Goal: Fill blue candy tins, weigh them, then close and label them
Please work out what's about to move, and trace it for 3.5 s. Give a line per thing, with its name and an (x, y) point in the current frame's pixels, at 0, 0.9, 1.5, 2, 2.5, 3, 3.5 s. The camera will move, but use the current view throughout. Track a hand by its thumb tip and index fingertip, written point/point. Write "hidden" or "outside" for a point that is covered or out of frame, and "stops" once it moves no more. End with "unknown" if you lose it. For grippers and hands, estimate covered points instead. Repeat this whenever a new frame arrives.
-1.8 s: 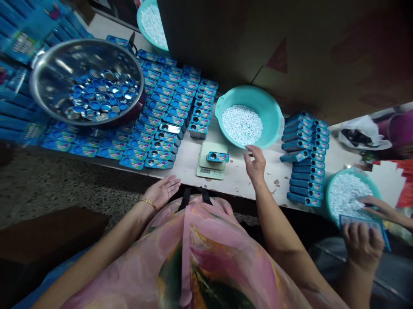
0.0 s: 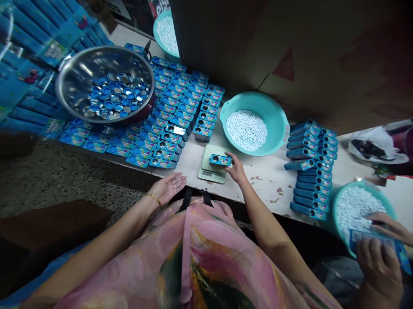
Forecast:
blue candy tin: (221, 160) (212, 156) (195, 138) stops
blue candy tin: (301, 165) (301, 165) (301, 165) (303, 160) (280, 169) (220, 158) (236, 161)
left hand: (176, 176)/(181, 174) (189, 164)/(191, 159) (171, 175)/(173, 169) (192, 173)/(195, 167) (196, 178)/(199, 173) (187, 177)/(191, 173) (191, 181)/(197, 181)
right hand: (223, 166)/(226, 154) (213, 162)/(214, 153) (209, 147)/(209, 138) (308, 169)/(309, 162) (282, 169)/(282, 167) (227, 165)/(225, 156) (192, 191)/(190, 190)

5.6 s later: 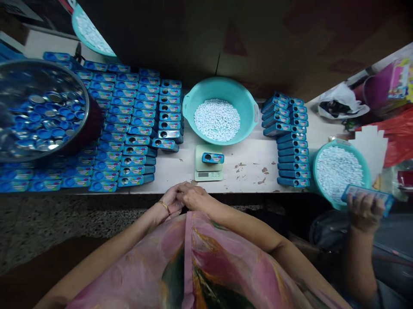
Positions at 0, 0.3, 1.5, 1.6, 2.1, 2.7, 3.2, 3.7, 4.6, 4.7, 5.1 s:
handful of white candies: hidden hidden hidden hidden hidden hidden hidden (211, 124) (139, 192) (139, 191) (158, 186)
left hand: (188, 185)/(191, 184) (185, 188)/(188, 186) (187, 178)/(193, 179) (186, 176)/(193, 176) (183, 177)/(194, 178) (175, 183)/(183, 182) (168, 181)/(173, 178) (185, 136)/(192, 138) (143, 183)/(146, 180) (142, 185)/(145, 181) (163, 181)/(168, 175)

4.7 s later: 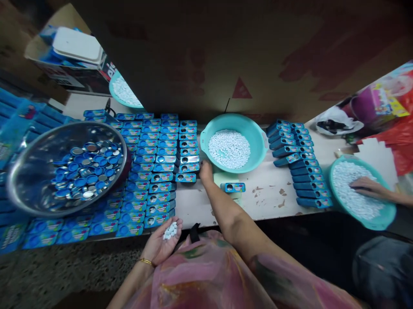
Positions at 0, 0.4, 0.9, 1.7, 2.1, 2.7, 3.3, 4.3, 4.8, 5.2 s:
handful of white candies: (170, 231) (190, 223) (199, 239) (220, 199) (218, 214) (219, 225) (214, 223) (213, 222) (218, 226) (216, 211)
left hand: (172, 223)/(175, 219) (194, 217)/(198, 210) (205, 234)/(209, 220) (223, 196)/(225, 189) (223, 209)/(226, 198) (220, 228)/(225, 213) (218, 222)/(223, 209) (213, 212)/(222, 207) (214, 211)/(222, 214) (213, 202)/(221, 201)
right hand: (202, 165)/(198, 164) (235, 192)/(230, 188) (206, 237)/(203, 230) (236, 192)/(230, 188) (227, 214)/(219, 205) (224, 224)/(221, 221) (232, 213)/(225, 208) (236, 204)/(230, 197) (222, 224)/(216, 221) (235, 191)/(230, 187)

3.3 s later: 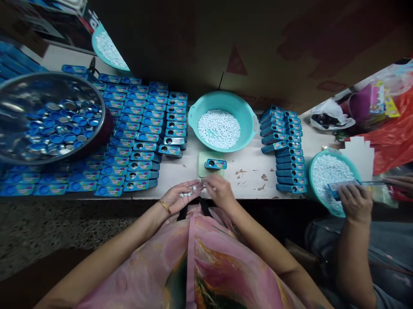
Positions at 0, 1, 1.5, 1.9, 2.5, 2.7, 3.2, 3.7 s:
handful of white candies: (188, 192) (187, 191) (191, 195) (192, 182) hidden hidden hidden hidden
left hand: (192, 191)/(199, 181) (189, 182)/(199, 180) (190, 182)/(197, 185) (190, 174)/(198, 173) (181, 183)/(192, 183) (177, 186)/(187, 186) (185, 168)/(197, 169) (166, 180)/(174, 176)
right hand: (206, 184)/(200, 179) (211, 177)/(207, 170) (196, 194)/(190, 190) (213, 166)/(209, 162) (184, 204)/(183, 201) (185, 202)/(184, 200) (217, 166)/(213, 164) (217, 147)/(220, 136)

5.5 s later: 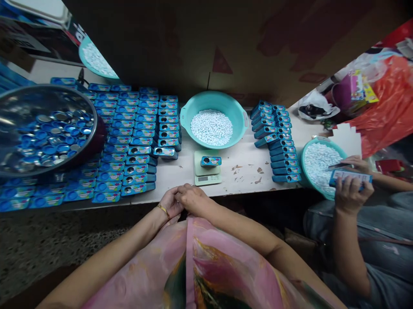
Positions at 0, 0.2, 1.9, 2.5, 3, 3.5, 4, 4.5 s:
handful of white candies: hidden hidden (185, 193) (188, 175) (182, 198) (180, 201) (189, 179) (178, 202)

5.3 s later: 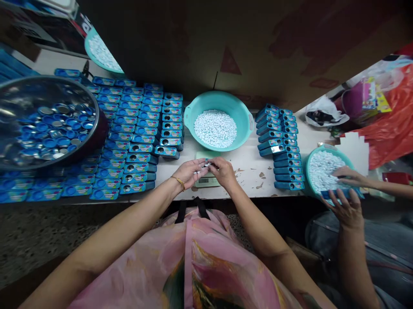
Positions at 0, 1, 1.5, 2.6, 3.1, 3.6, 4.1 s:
handful of white candies: (197, 173) (187, 184) (182, 190) hidden hidden hidden hidden
left hand: (204, 169)/(208, 159) (174, 192)/(182, 186) (184, 185)/(189, 182) (188, 204)/(193, 194) (201, 180)/(205, 172) (163, 190)/(166, 183) (159, 193)/(160, 187)
right hand: (211, 166)/(206, 162) (174, 204)/(172, 201) (189, 192)/(186, 189) (187, 203)/(184, 202) (203, 178)/(200, 177) (242, 170)/(239, 167) (220, 170)/(221, 158)

